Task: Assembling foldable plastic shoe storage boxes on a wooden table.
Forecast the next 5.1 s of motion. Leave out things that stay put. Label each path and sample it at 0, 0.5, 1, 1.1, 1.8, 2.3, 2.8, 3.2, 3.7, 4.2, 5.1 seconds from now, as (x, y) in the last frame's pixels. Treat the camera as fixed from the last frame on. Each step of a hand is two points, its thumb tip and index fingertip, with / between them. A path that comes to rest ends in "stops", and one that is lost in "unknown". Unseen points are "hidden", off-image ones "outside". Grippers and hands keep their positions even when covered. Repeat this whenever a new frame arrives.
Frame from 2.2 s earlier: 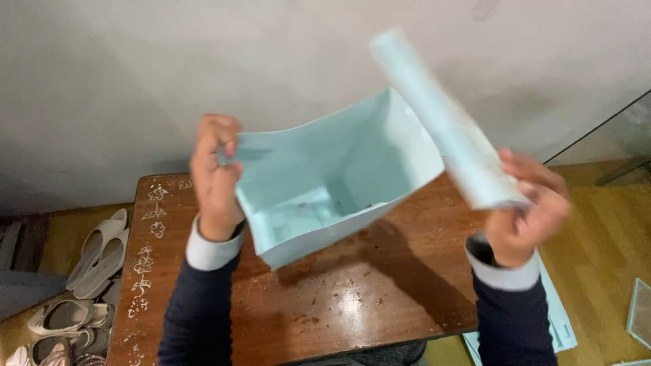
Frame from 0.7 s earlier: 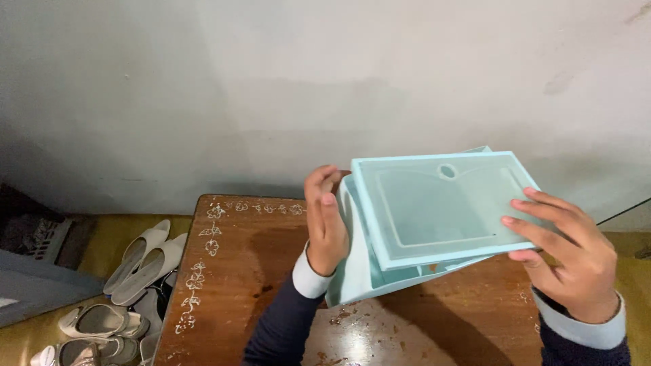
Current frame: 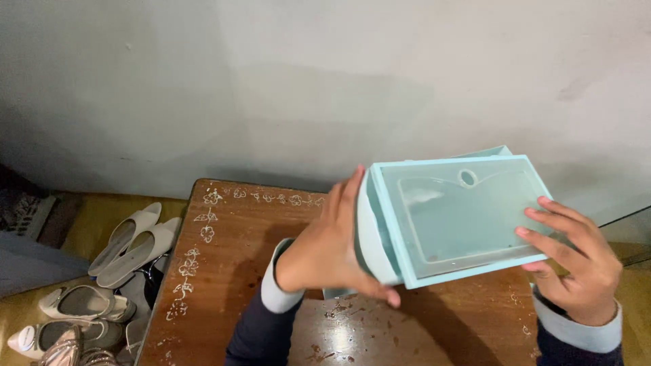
light blue plastic shoe box body: (417, 232) (419, 220) (418, 220) (418, 219) (418, 214) (426, 212) (438, 219) (439, 220) (468, 241) (470, 241) (480, 246)
clear door panel with blue frame: (463, 219) (477, 206) (484, 205) (486, 204) (491, 202) (479, 198) (461, 205) (458, 213) (472, 227) (470, 231) (478, 224)
left hand: (388, 311)/(358, 172) (395, 303)/(355, 168) (395, 302)/(356, 168) (394, 302)/(356, 169) (399, 300)/(359, 164) (405, 290)/(400, 194) (405, 281)/(407, 222) (387, 280)/(397, 219) (366, 262)/(380, 207) (440, 313)/(447, 204) (457, 295)/(490, 224)
right hand: (516, 253)/(521, 228) (539, 236)/(542, 214) (551, 242)/(547, 213) (557, 240)/(552, 213) (560, 253)/(555, 219) (546, 246)/(536, 208) (523, 249)/(518, 214) (541, 251)/(547, 222) (550, 311)/(597, 215) (524, 332)/(583, 235) (513, 345)/(598, 283)

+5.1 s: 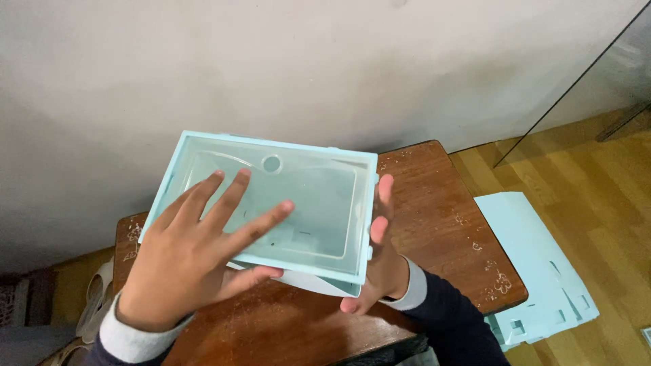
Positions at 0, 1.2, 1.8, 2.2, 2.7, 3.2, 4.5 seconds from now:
left hand: (284, 276)/(283, 196) (361, 295)/(320, 205) (345, 299)/(323, 214) (344, 306)/(320, 217) (355, 296)/(321, 212) (364, 299)/(324, 213) (343, 315)/(317, 227)
right hand: (345, 305)/(378, 220) (346, 312)/(377, 207) (336, 313)/(370, 226) (378, 269)/(397, 182) (377, 194)/(352, 177) (385, 189)/(357, 188) (385, 210)/(357, 204)

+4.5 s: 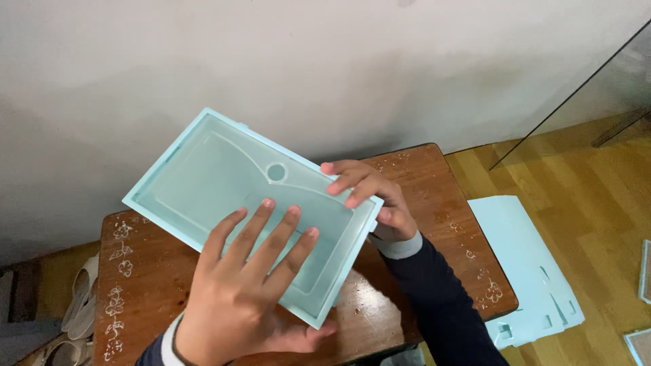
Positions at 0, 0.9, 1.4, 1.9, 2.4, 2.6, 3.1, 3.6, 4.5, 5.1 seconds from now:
light blue plastic shoe box body: (259, 222) (260, 216) (266, 223) (267, 214) (265, 218) (265, 218) (255, 218) (204, 245) (222, 227) (225, 244)
clear door panel with blue frame: (256, 211) (255, 203) (266, 215) (268, 199) (266, 207) (266, 205) (248, 204) (188, 238) (195, 199) (210, 207)
left hand: (336, 324)/(311, 231) (333, 301)/(312, 222) (348, 335)/(319, 235) (346, 308)/(343, 270) (338, 310)/(333, 279) (338, 319)/(335, 273) (273, 330)/(279, 277) outside/(149, 321) (87, 247)/(106, 258) (174, 289)/(145, 291)
right hand: (383, 215)/(354, 207) (383, 212)/(363, 155) (396, 219)/(351, 216) (383, 200)/(346, 201) (385, 209)/(344, 208) (386, 206)/(355, 182) (360, 238)/(340, 198) (279, 211)/(240, 183) (299, 179)/(288, 148) (330, 209)/(313, 133)

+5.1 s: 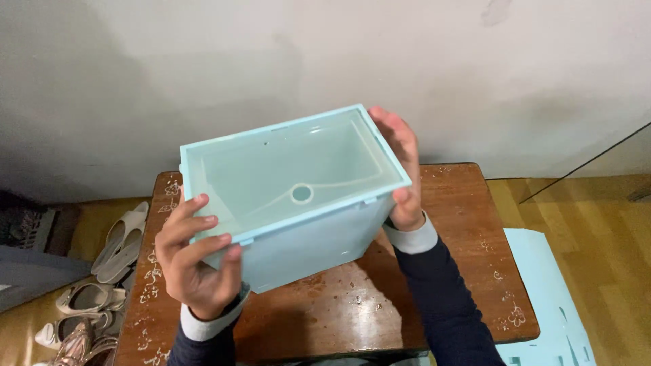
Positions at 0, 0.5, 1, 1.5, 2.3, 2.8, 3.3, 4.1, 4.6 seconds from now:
light blue plastic shoe box body: (297, 208) (302, 205) (310, 208) (321, 199) (312, 164) (336, 183) outside outside hidden
clear door panel with blue frame: (290, 173) (300, 203) (310, 210) (323, 201) (313, 134) (334, 175) hidden hidden hidden
left hand: (243, 241)/(221, 237) (251, 281)/(217, 256) (259, 278)/(210, 247) (261, 267)/(235, 225) (263, 183)/(240, 152) (288, 238)/(242, 194) (365, 289)/(395, 247) (303, 261)/(317, 244) (293, 302)/(294, 287)
right hand: (399, 193)/(390, 123) (410, 255)/(410, 155) (435, 253)/(422, 163) (429, 201)/(420, 131) (419, 170)/(408, 105) (423, 209)/(461, 144) (633, 319)/outside outside (512, 337)/(531, 327)

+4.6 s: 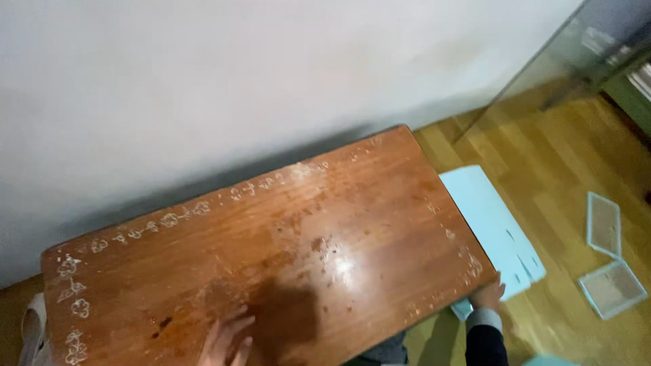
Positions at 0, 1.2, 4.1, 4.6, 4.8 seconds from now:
light blue plastic shoe box body: (490, 234) (413, 180) (318, 199) stops
left hand: (247, 333)/(244, 315) (262, 313)/(267, 308) (440, 219)/(440, 220) (434, 226)/(436, 224) (433, 243)/(437, 232)
right hand: (466, 277)/(480, 262) (438, 280)/(439, 267) unknown

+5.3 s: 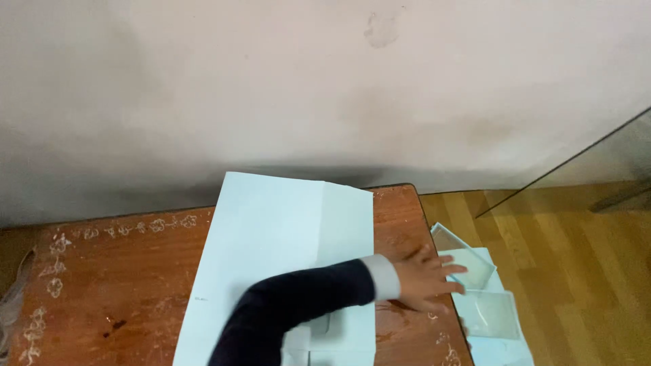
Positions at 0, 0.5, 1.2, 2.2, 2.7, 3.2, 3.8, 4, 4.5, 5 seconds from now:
light blue plastic shoe box body: (283, 274) (283, 274) (266, 275) (170, 282) (99, 307) (139, 293) (228, 262) (242, 258) (176, 269) (190, 267)
clear door panel with blue frame: (460, 259) (460, 259) (460, 247) (503, 250) (346, 291) stops
left hand: (439, 316)/(460, 295) (216, 273)/(196, 247) (204, 315)/(194, 319) (114, 338)/(128, 314) outside/(88, 323) outside/(83, 320) outside/(84, 313) outside/(101, 329) (162, 353)/(105, 310) (134, 333)/(105, 346)
right hand: (456, 321)/(466, 321) (451, 270)/(473, 251) (471, 268)/(507, 271) (529, 279)/(541, 271) (406, 319)/(450, 307) (246, 365)/(248, 312) (345, 335)/(329, 318) (353, 325)/(331, 302) outside/(246, 312) (283, 285)/(290, 265)

